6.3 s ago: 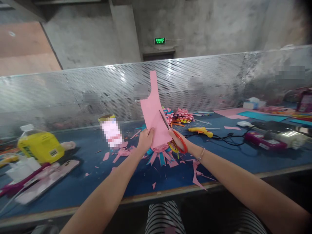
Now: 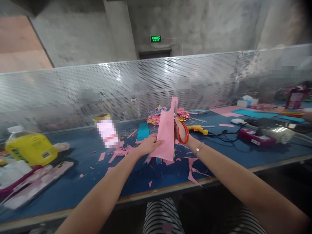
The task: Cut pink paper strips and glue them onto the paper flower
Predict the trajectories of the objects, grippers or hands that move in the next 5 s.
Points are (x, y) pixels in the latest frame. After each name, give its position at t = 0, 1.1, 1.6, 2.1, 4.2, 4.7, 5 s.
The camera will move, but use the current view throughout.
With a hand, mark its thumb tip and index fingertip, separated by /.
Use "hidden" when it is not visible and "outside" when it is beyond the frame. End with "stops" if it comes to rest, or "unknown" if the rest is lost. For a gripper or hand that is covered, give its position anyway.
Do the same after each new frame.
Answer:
pink paper sheet: (166, 135) (166, 137) (166, 137) (167, 139) (165, 142) (145, 122) (139, 131)
red and yellow scissors: (180, 127) (180, 127) (180, 127) hidden (182, 126) (190, 120) (184, 128)
left hand: (164, 142)/(154, 145) (164, 143)/(155, 147) (163, 143)/(154, 147) (164, 145)/(155, 148) (162, 149)/(152, 150) (148, 129)/(147, 133) (140, 133)/(139, 137)

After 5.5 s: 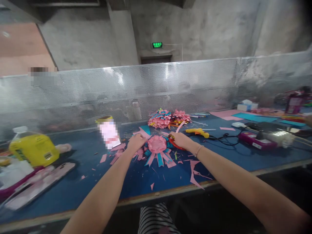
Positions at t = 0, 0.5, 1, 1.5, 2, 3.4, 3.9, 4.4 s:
red and yellow scissors: (174, 140) (183, 126) (181, 126) (178, 130) (179, 126) (179, 127) (178, 132) (177, 137)
pink paper strip: (180, 127) (174, 127) (167, 128) (165, 135) (155, 136) (153, 124) (149, 125) (157, 128)
left hand: (144, 138)/(144, 139) (154, 138)/(154, 130) (155, 136)/(156, 137) (161, 140)/(161, 140) (157, 135)/(157, 136) (149, 133)/(150, 136) (150, 129)/(151, 130) (155, 132)/(155, 134)
right hand: (172, 139)/(170, 137) (176, 126)/(175, 123) (174, 134)/(174, 125) (172, 138)/(170, 130) (177, 131)/(176, 125) (174, 129)/(176, 124) unknown

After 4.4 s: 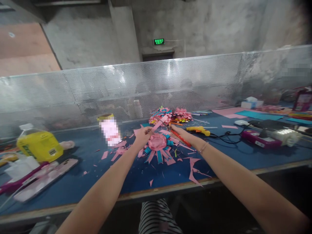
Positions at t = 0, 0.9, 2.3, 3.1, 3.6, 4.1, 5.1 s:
red and yellow scissors: (177, 135) (176, 135) (180, 125) (181, 146) stops
pink paper strip: (157, 125) (158, 126) (147, 124) (147, 126) (151, 128) (157, 133) (160, 134)
yellow glue gun: (199, 130) (199, 130) (199, 130) (199, 130) (197, 129) (192, 121) (178, 119)
left hand: (154, 130)/(155, 131) (155, 130)/(156, 132) (150, 126)/(148, 127) (151, 130)/(150, 129) (151, 131)/(153, 130) (155, 135)/(156, 136) (158, 137)/(159, 136)
right hand: (169, 133)/(169, 133) (167, 134)/(168, 134) (177, 124)/(179, 121) (175, 143)/(177, 139) (193, 130)/(201, 130) (193, 125)/(195, 124) (182, 124)/(183, 118)

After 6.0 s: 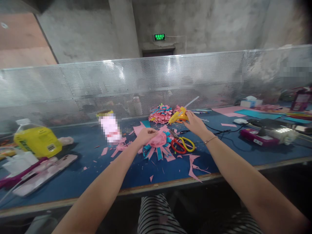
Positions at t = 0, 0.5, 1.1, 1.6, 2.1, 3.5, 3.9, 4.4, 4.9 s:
pink paper strip: (160, 132) (157, 130) (155, 126) (156, 129) (156, 128) (164, 131) stops
yellow glue gun: (179, 116) (179, 116) (180, 116) (180, 117) (185, 127) (193, 129) stops
left hand: (158, 134)/(158, 134) (156, 132)/(156, 133) (154, 130)/(154, 127) (157, 131)/(155, 130) (156, 130)/(154, 128) (162, 137)/(162, 135) (163, 133)/(160, 132) (165, 134)/(162, 135) (165, 134)/(162, 135)
right hand: (183, 121)/(183, 115) (182, 122)/(184, 115) (182, 122)/(185, 115) (182, 124)/(186, 117) (182, 129)/(185, 123) (164, 132)/(169, 134) (165, 130)/(171, 132) (166, 128)/(169, 129) (168, 125)/(169, 127)

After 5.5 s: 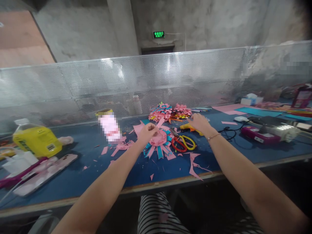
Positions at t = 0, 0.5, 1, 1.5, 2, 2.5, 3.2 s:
yellow glue gun: (191, 127) (189, 126) (190, 120) (179, 115) stops
right hand: (185, 122)/(190, 120) (187, 130)/(191, 128) (191, 124)/(192, 122) (181, 120)/(181, 115) stops

